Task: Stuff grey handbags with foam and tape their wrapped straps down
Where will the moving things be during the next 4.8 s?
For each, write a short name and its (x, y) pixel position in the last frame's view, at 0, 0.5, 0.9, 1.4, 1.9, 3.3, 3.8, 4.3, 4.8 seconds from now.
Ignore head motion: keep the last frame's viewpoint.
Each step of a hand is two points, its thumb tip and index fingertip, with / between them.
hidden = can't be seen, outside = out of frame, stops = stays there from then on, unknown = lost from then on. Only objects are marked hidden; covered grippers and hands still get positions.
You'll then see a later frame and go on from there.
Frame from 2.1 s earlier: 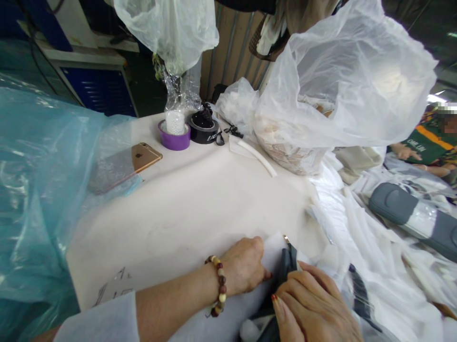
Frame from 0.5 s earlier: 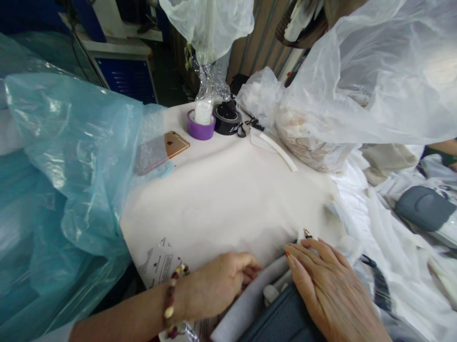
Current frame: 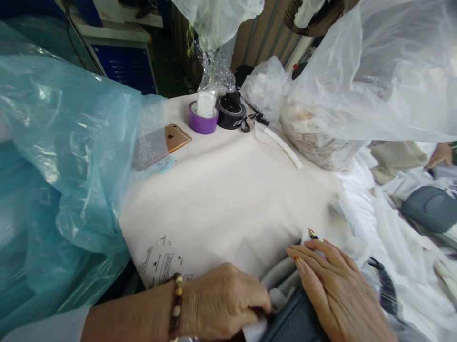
grey handbag with white wrapping: (296, 321) (300, 329) (298, 332) (311, 336) outside outside outside outside outside
left hand: (257, 313)/(263, 332) (265, 314)/(255, 330) (280, 307)/(273, 315) (277, 314)/(265, 316) (320, 320)/(294, 278) unknown
right hand: (304, 262)/(285, 257) (302, 261)/(284, 257) (303, 260)/(285, 261) (285, 246)/(284, 261) outside unknown

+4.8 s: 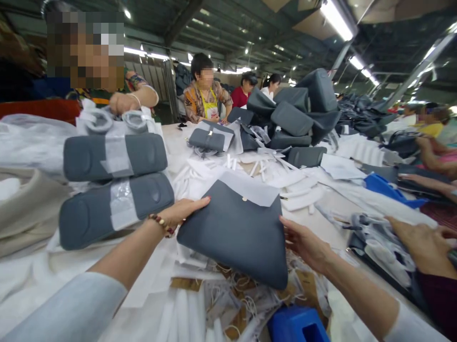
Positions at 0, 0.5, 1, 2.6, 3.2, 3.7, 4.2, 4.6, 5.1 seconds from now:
grey flap handbag with gold clasp and white wrapping: (236, 228) (240, 233) (243, 235) (235, 238) (232, 246) outside hidden hidden hidden
left hand: (214, 198)/(207, 214) (228, 191)/(233, 176) (233, 197)/(231, 201) (227, 200)/(222, 201) (160, 281)/(163, 247) unknown
right hand: (281, 216)/(273, 223) (262, 208)/(261, 199) (281, 216)/(276, 215) (267, 218)/(259, 212) (307, 295)/(275, 254) unknown

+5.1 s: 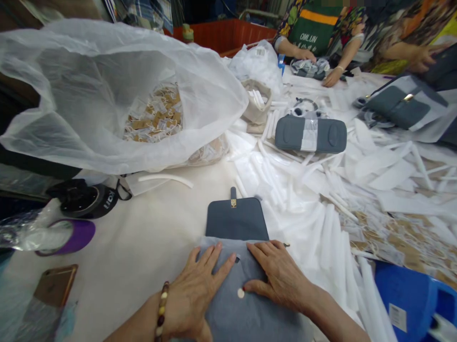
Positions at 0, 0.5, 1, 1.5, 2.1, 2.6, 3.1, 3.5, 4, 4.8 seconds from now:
grey flap handbag with gold clasp and white wrapping: (241, 283) (239, 274) (239, 270) (240, 272) (239, 274) (239, 273) (239, 271) (238, 282) (243, 300) (239, 341)
left hand: outside/(231, 257) (229, 290)/(231, 254) (230, 291)/(226, 259) (233, 285)/(225, 259) (234, 280)/(221, 258) (233, 281)/(226, 257) (242, 289)/(239, 254) (238, 288)/(238, 248) (238, 289)/(247, 277) outside/(247, 324)
right hand: (242, 290)/(245, 249) (244, 290)/(247, 252) (245, 288)/(251, 260) (247, 286)/(254, 263) (245, 284)/(254, 262) (243, 282)/(252, 262) (238, 219)/(238, 211) (227, 208)/(236, 207) (237, 259)/(237, 268) (237, 296)/(241, 307)

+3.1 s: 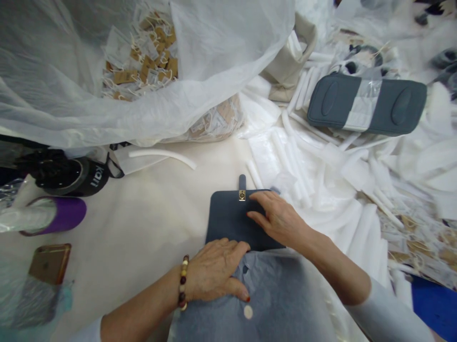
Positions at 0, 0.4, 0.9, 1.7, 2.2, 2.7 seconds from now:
grey flap handbag with gold clasp and white wrapping: (248, 283) (246, 300) (254, 332) outside outside outside
left hand: (251, 307)/(247, 257) (246, 301)/(247, 253) (246, 310)/(258, 294) outside outside (197, 325)/(198, 288)
right hand: (250, 215)/(250, 205) (236, 202)/(248, 200) (249, 279)/(248, 288) (248, 340)/(250, 341) outside outside

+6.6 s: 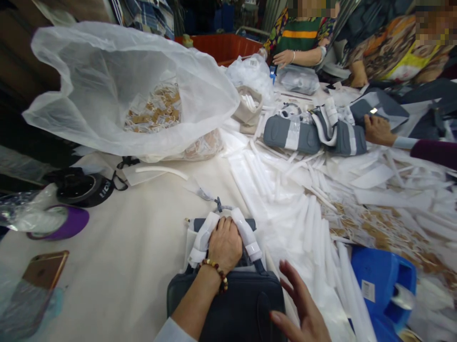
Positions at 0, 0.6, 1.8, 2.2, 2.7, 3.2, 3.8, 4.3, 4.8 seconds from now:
grey flap handbag with gold clasp and white wrapping: (227, 288) (228, 284) (228, 284) (228, 287) (228, 283) (228, 281) (228, 282) (228, 282) (229, 278)
left hand: (235, 234)/(236, 222) (232, 254)/(238, 236) (201, 305)/(212, 277) (204, 304)/(204, 268) (211, 290)/(211, 259) (210, 286)/(210, 266) (212, 274)/(202, 257) (211, 264)/(208, 258) (214, 268)/(215, 252)
right hand: (270, 301)/(280, 261) (256, 288)/(261, 265) (256, 287)/(251, 276) (251, 293)/(253, 264) (255, 292)/(246, 267) (254, 291)/(245, 272) (248, 281)/(248, 272) (249, 284)/(251, 274) (249, 283)/(251, 276)

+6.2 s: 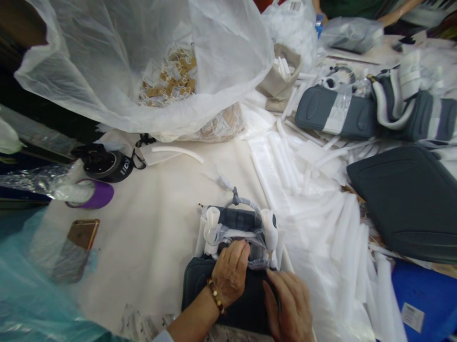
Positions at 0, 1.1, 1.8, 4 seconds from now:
grey flap handbag with gold clasp and white wrapping: (234, 276) (236, 275) (240, 271) (252, 240)
left hand: (239, 262)/(248, 247) (213, 244)/(210, 241) (244, 229)/(247, 229) (246, 214)/(245, 214)
right hand: (268, 285)/(266, 269) (258, 278)/(247, 270) (260, 278)/(249, 270) (250, 265)/(251, 266)

